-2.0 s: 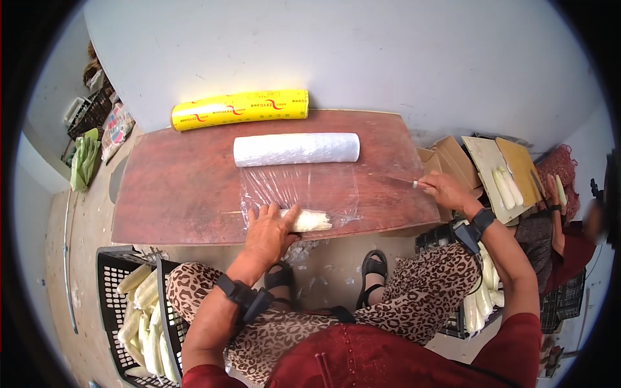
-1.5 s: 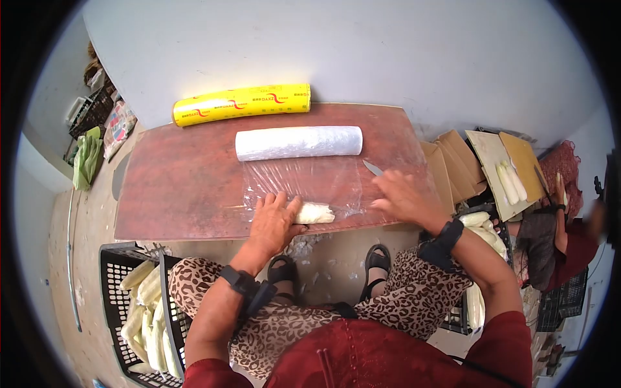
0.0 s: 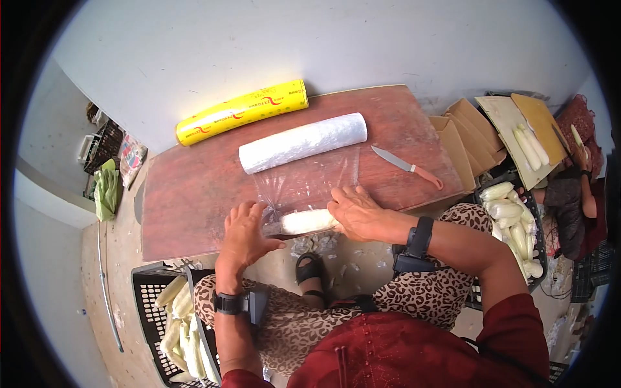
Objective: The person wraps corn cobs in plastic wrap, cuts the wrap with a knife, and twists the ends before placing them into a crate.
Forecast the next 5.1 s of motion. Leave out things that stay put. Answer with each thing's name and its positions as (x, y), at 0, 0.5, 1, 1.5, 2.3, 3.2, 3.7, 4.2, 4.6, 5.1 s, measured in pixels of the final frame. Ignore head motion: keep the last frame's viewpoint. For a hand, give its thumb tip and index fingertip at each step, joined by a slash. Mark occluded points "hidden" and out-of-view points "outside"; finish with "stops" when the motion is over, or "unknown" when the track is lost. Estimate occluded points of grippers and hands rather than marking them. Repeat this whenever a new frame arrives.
pale corn cob in plastic wrap: (312, 221) (313, 220) (314, 226) (311, 231) (328, 247) (327, 243) (343, 239) (335, 225) (341, 225) (347, 230)
left hand: (276, 239)/(266, 206) (317, 240)/(306, 212) (316, 242)/(304, 222) (310, 244)/(305, 222) (322, 267)/(316, 247) (329, 257)/(333, 245) (336, 261)/(339, 241) (324, 249)/(330, 218) (331, 254)/(334, 227) (333, 259)/(334, 235)
right hand: (339, 227)/(337, 212) (337, 226)/(335, 211) (331, 227)/(338, 214) (276, 209)/(282, 203) (286, 208)/(287, 197) (360, 233)/(349, 221) (373, 236)/(365, 226) (367, 234)/(360, 214) (372, 233)/(368, 214) (377, 237)/(375, 220)

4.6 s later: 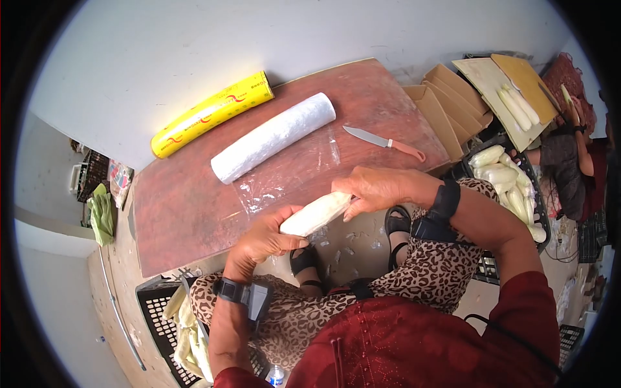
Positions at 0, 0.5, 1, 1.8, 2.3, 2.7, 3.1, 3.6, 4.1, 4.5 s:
pale corn cob in plastic wrap: (315, 214) (324, 218) (324, 211) (320, 208) (304, 195) (291, 190) stops
left hand: (307, 246)/(309, 217) (314, 250)/(313, 224) (308, 233)/(297, 209) (299, 235)/(308, 196) (288, 224)/(286, 186) (276, 221)/(270, 184) stops
right hand: (349, 219)/(343, 199) (356, 222)/(352, 203) (352, 219)/(358, 203) (348, 208)/(342, 202) (354, 167)/(344, 170) (370, 119)/(367, 115) (349, 140)/(351, 103) (349, 132)/(354, 139) (353, 125)/(356, 133) (347, 126)/(350, 128)

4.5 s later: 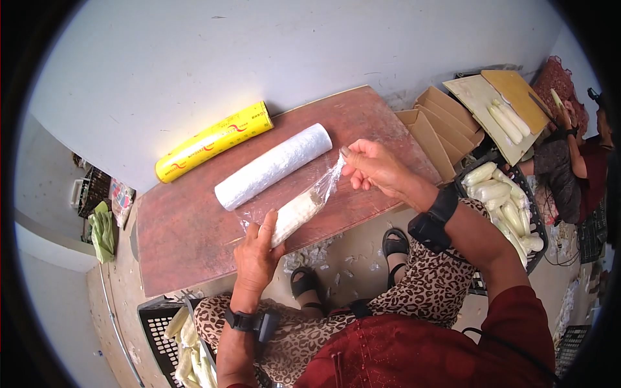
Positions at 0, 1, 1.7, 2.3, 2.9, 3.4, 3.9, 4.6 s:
pale corn cob in plastic wrap: (294, 214) (292, 214) (300, 222) (297, 216) (297, 215) (289, 216) (298, 217) (309, 232)
left hand: (282, 245)/(272, 213) (280, 245)/(271, 210) (293, 248)/(279, 216) (274, 240)/(264, 213) (273, 240)/(268, 211) (264, 235)/(270, 210) (276, 239)/(267, 205) (270, 225)/(293, 236)
right hand: (342, 157)/(345, 158) (347, 171)/(345, 147) (337, 205)/(337, 201) (337, 205)/(336, 193) (334, 201)/(335, 196) (332, 195)/(332, 197) (334, 194)/(331, 198) (337, 198)/(337, 204)

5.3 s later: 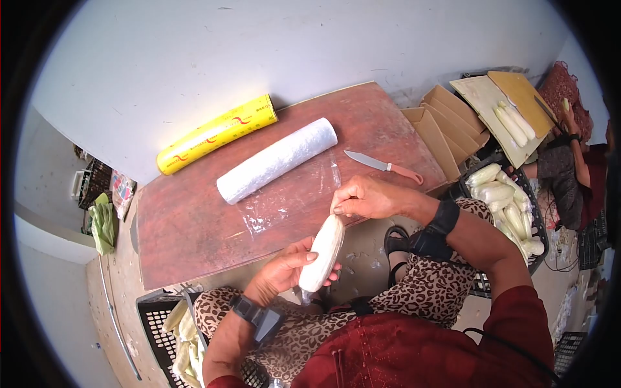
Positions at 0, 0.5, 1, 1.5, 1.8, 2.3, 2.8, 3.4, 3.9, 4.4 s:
pale corn cob in plastic wrap: (322, 253) (322, 232) (320, 246) (321, 246) (319, 243) (318, 247) (323, 245) (323, 235) (320, 246) (316, 267)
left hand: (313, 253)/(331, 244) (323, 257)/(314, 232) (306, 233)/(320, 231) (325, 250)/(325, 233) (319, 239)/(324, 234) (324, 241)/(326, 228) (332, 249)/(328, 234) (301, 213)/(326, 212) (296, 226)/(320, 216) (325, 257)/(320, 226)
right hand: (337, 212)/(337, 216) (340, 215)/(340, 213) (338, 215)/(339, 213) (341, 219)/(335, 214) (343, 212)/(337, 207) (342, 210)/(339, 206) (354, 219)/(351, 215) (329, 197)/(333, 202) (324, 199)/(328, 201) (307, 210)/(308, 206)

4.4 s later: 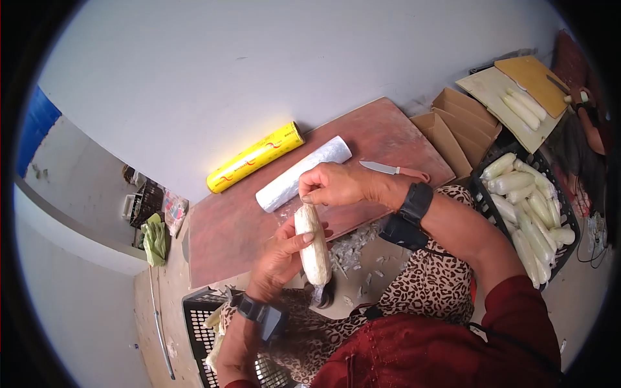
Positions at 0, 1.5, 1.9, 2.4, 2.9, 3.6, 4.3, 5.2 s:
pale corn cob in plastic wrap: (312, 243) (312, 237) (332, 255) (332, 263) (334, 269) (340, 268) (339, 268) (349, 268)
left hand: (311, 230)/(318, 214) (307, 221)/(311, 218) (339, 247)/(339, 235) (325, 238)/(338, 231) (343, 243)/(339, 238) (339, 236)/(347, 237) (342, 241)/(346, 244) (349, 237)/(355, 244)
right hand: (305, 201)/(307, 199) (316, 202)/(319, 205) (333, 224)/(336, 225) (336, 228)/(340, 228) (332, 231)/(336, 231) (342, 232)/(344, 230) (348, 219)/(349, 218) (352, 203)/(354, 200)

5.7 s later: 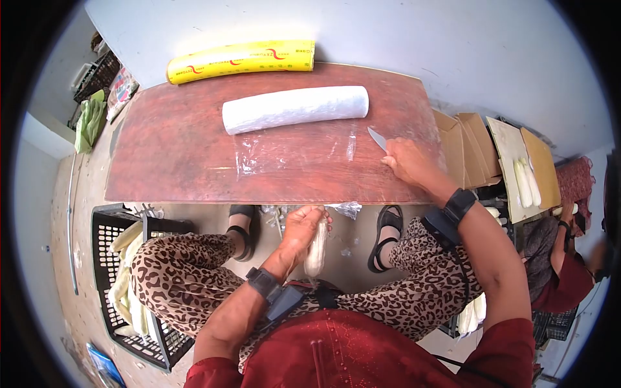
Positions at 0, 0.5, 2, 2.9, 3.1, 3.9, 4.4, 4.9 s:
knife with orange handle: (394, 155) (404, 160) (347, 201) (333, 209) (331, 212) (328, 204) (330, 209) (322, 205)
right hand: (384, 161)/(393, 155) (405, 166)/(412, 163) (360, 214)/(366, 193) (348, 219)/(349, 207) (346, 221)/(348, 211) (347, 223)/(343, 206) (351, 223)/(350, 208) (341, 216)/(344, 207)

